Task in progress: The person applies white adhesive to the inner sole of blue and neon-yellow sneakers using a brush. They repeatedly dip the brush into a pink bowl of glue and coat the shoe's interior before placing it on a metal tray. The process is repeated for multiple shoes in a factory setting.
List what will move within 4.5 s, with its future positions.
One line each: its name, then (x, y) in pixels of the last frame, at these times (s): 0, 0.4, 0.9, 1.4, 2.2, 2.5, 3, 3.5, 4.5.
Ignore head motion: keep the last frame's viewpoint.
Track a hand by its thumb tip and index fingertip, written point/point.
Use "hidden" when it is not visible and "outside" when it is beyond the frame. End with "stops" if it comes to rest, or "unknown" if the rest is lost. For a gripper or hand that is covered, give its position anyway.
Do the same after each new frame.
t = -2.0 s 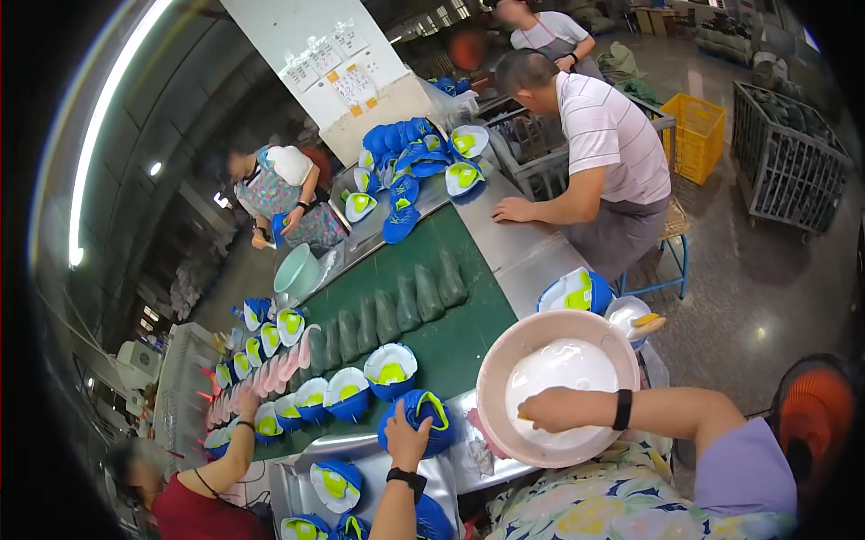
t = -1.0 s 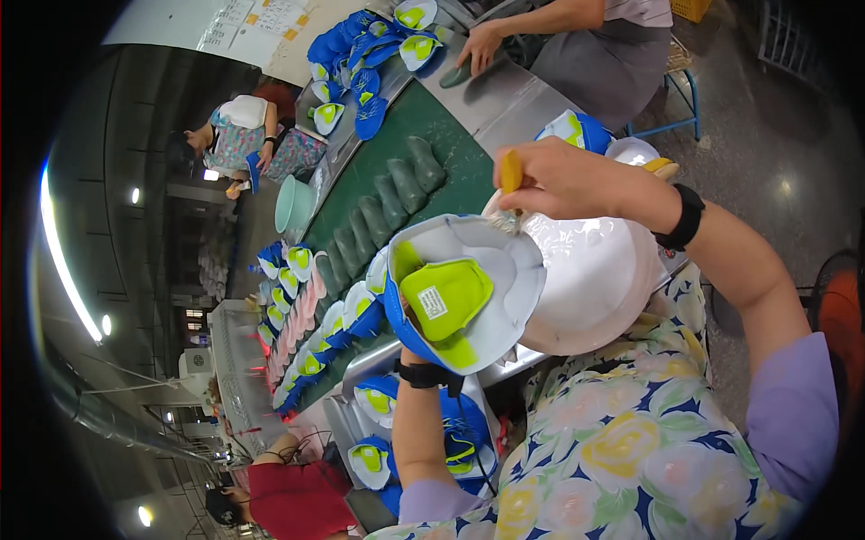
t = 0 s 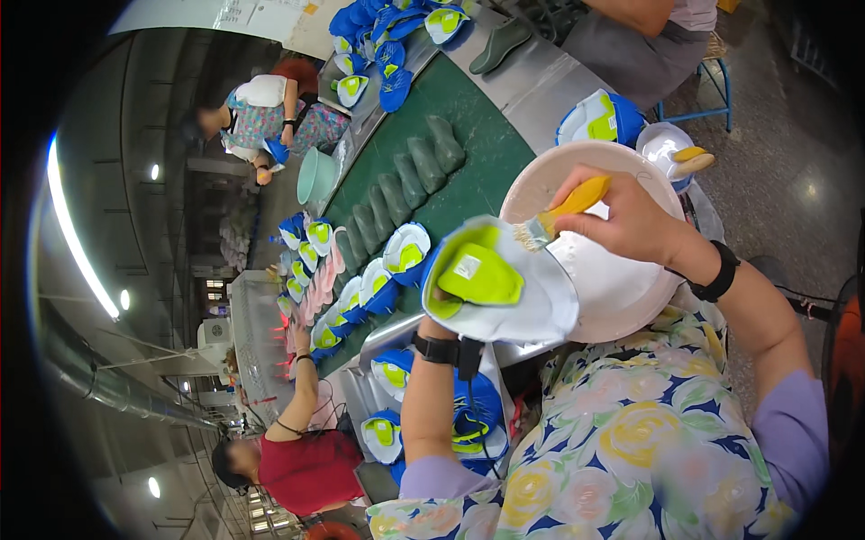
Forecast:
yellow-handled glue brush: (562, 211) (514, 254) (580, 208) (542, 200) (616, 224) (595, 213) (565, 271) (541, 199) (582, 200)
blue and neon-yellow sneaker upper: (497, 281) (534, 313) (518, 292) (513, 297) (411, 242) stops
blue and neon-yellow sneaker upper: (476, 412) (476, 412) (476, 412) (476, 412) (476, 412) (476, 412) (459, 381) (489, 292) (477, 242)
left hand: (449, 256)/(473, 235) (490, 277)/(514, 251) (466, 277)/(493, 244) (454, 270)/(488, 244) (416, 272)/(406, 263) (440, 388)/(433, 360) (443, 390)/(435, 372) (448, 283)/(450, 257) (444, 241)/(453, 219)
right hand: (559, 229)/(559, 213) (515, 271)/(513, 256) (572, 228)/(569, 214) (543, 221)/(544, 203) (616, 223)/(617, 214) (595, 214)/(597, 205) (573, 286)/(572, 274) (546, 216)/(552, 197) (569, 215)/(572, 202)

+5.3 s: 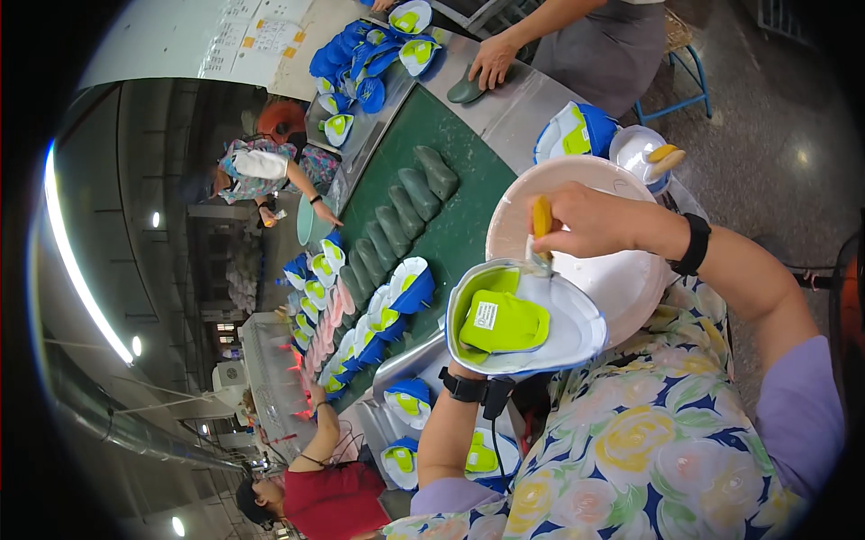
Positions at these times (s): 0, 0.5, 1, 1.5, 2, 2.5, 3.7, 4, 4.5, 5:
yellow-handled glue brush: (542, 232) (550, 263) (554, 241) (597, 241) (578, 242) (549, 276) (511, 194) (549, 189) (541, 238) (536, 308)
blue and neon-yellow sneaker upper: (524, 319) (491, 318) (439, 313) (415, 268) (399, 290) stops
blue and neon-yellow sneaker upper: (408, 404) (408, 404) (408, 404) (408, 404) (410, 398) (477, 378) (476, 291) (465, 266) (450, 268) (536, 311)
left hand: (481, 297)/(499, 280) (455, 303)/(470, 283) (427, 311)/(434, 293) (440, 283)/(416, 271) (426, 415)/(415, 407) (450, 366)/(446, 342) (442, 281)/(438, 259) (453, 274)/(431, 255) (451, 279)/(424, 261) (505, 273)/(522, 251)
right hand: (540, 251)/(542, 237) (551, 273)/(550, 259) (552, 252)/(556, 236) (600, 244)/(599, 232) (578, 247)/(583, 236) (552, 291)/(552, 279) (511, 216)/(520, 194) (538, 195)/(556, 187) (529, 241)/(540, 241) (548, 290)/(531, 286)

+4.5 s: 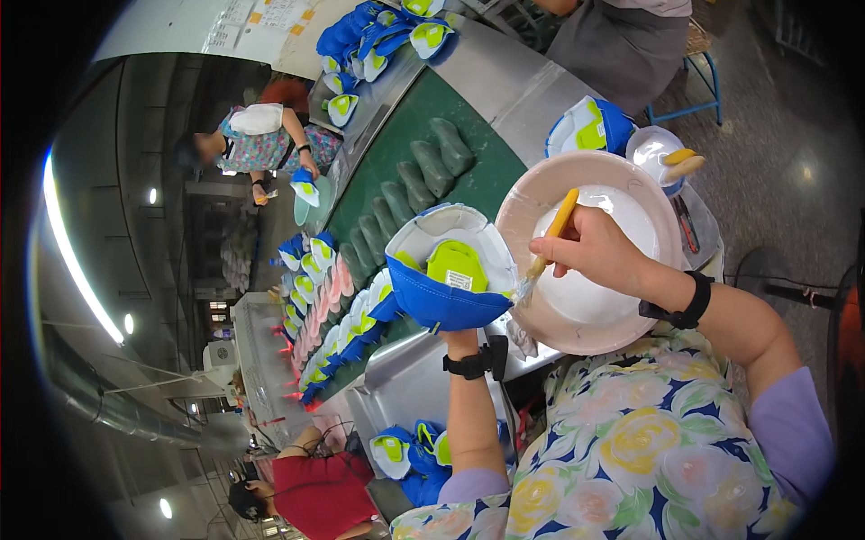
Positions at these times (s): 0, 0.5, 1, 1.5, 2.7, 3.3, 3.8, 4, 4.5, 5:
yellow-handled glue brush: (547, 243) (537, 313) (534, 325) (529, 233) (556, 216) (606, 215) (617, 227) (607, 243) (595, 227) (598, 224)
blue and neon-yellow sneaker upper: (451, 269) (537, 317) (547, 341) (541, 313) (475, 285) (432, 238) (418, 251) stops
blue and neon-yellow sneaker upper: (467, 441) (467, 441) (467, 441) (467, 441) (467, 441) (467, 441) (467, 441) (480, 416) (488, 359) (448, 344)
left hand: (451, 278)/(424, 257) (506, 274)/(525, 253) (509, 286)/(535, 264) (503, 285)/(528, 261) (439, 276)/(451, 251) (439, 261)/(431, 252) (493, 445)/(485, 411) (484, 421)/(478, 401) (472, 387)/(479, 359) (431, 347)/(427, 338)
right hand: (536, 246)/(546, 246) (550, 295)/(534, 290) (544, 327)/(527, 325) (534, 250)/(532, 236) (556, 225)/(559, 208) (610, 216)/(607, 204) (619, 224)/(614, 214) (612, 243)/(608, 233) (592, 241)/(598, 229) (603, 239)/(597, 227)

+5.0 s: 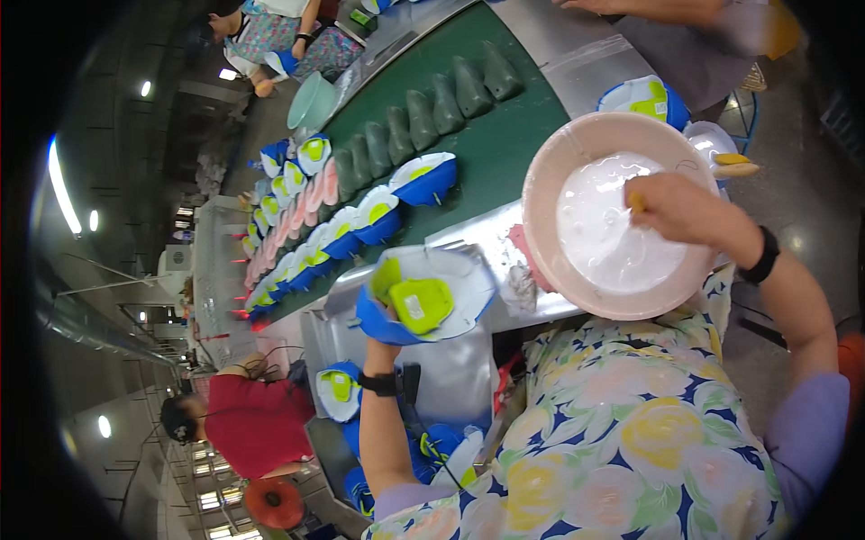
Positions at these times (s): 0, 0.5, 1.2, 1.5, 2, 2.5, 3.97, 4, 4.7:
yellow-handled glue brush: (634, 209) (642, 131) (625, 184) (644, 152) (610, 165) (626, 186) (578, 223) (573, 208) (633, 148)
blue and neon-yellow sneaker upper: (427, 294) (540, 207) (538, 169) (538, 235) (570, 246) (558, 241) (571, 304) (569, 301) (447, 186)
left hand: (408, 295)/(406, 284) (479, 193)/(486, 181) (492, 178)/(463, 152) (482, 195)/(506, 181) (513, 206)/(534, 190) (493, 210)/(510, 186) (532, 232)/(549, 213) (534, 233)/(550, 212) (449, 208)/(427, 190)
right hand: (635, 226)/(632, 211) (635, 151)/(651, 137) (616, 185)/(617, 181) (639, 175)/(641, 151) (605, 187)/(612, 168) (627, 206)/(629, 188) (581, 242)/(578, 220) (576, 231)/(575, 211) (636, 153)/(638, 141)

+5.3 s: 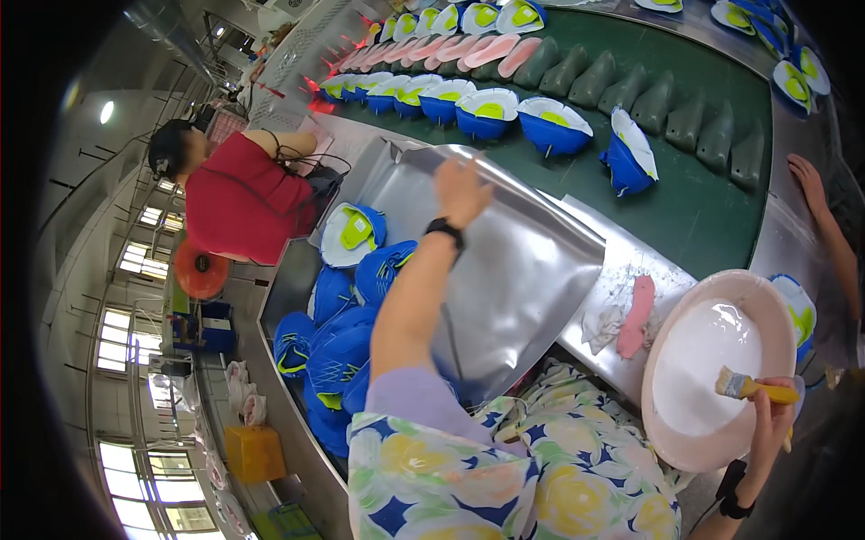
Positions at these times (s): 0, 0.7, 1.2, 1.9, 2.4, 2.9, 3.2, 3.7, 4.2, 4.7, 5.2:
yellow-handled glue brush: (754, 389) (691, 350) (787, 376) (766, 372) (711, 377) (747, 438) (767, 373) (777, 405) (738, 384) (758, 405) (769, 369)
blue and neon-yellow sneaker upper: (385, 270) (446, 268) (697, 337) (769, 331) (697, 357) hidden hidden hidden hidden hidden (722, 427)
left hand: (483, 192)/(474, 159) (433, 250)/(438, 234) (683, 268)/(700, 252) (731, 270)/(741, 226) (702, 303)/(712, 284) unknown
right hand: (761, 390)/(765, 382) (683, 362)/(690, 353) (777, 386)/(786, 373) (770, 369)/(763, 365) (722, 388)/(721, 365) (730, 447)/(747, 446) (754, 386)/(765, 375) (763, 413)/(779, 407) (742, 392)/(746, 380) (748, 415)/(760, 407) (758, 380)/(762, 375)

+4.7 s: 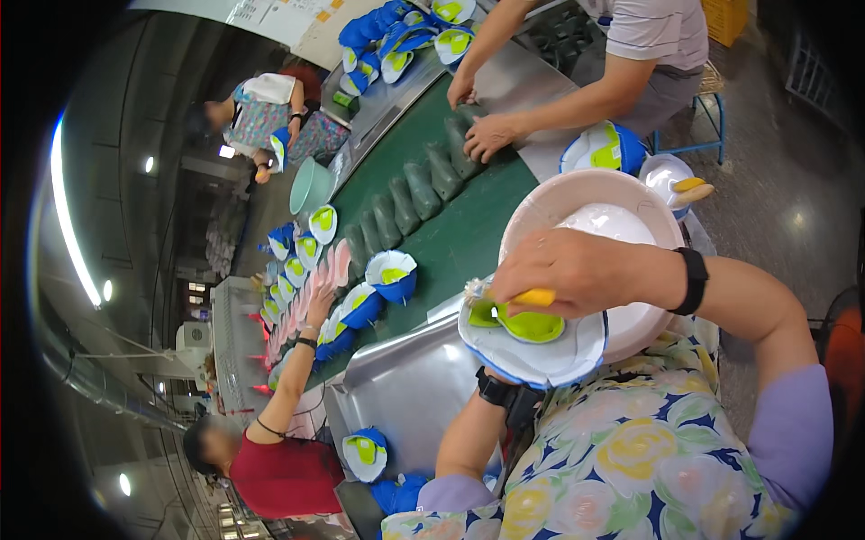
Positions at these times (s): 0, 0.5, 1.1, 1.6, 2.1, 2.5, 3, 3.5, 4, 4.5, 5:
yellow-handled glue brush: (514, 294) (557, 239) (586, 256) (574, 241) (634, 234) (635, 240) (629, 263) (567, 260) (612, 234) (570, 189) (584, 225)
blue and neon-yellow sneaker upper: hidden (538, 327) (511, 316) (471, 290) (416, 259) (410, 274) (410, 274) (410, 274) (410, 274) hidden hidden
blue and neon-yellow sneaker upper: (365, 454) (365, 454) (365, 454) (365, 454) (365, 454) (359, 453) (366, 400) (461, 369) (441, 354) (491, 285) (482, 250)
right hand: (521, 305)/(517, 292) (557, 258)/(561, 248) (584, 274)/(572, 260) (571, 241)/(582, 235) (635, 224)/(636, 218) (635, 229)/(638, 223) (622, 256)/(623, 246) (565, 271)/(571, 260) (611, 249)/(611, 235) (564, 211)/(568, 194) (576, 219)/(583, 225)

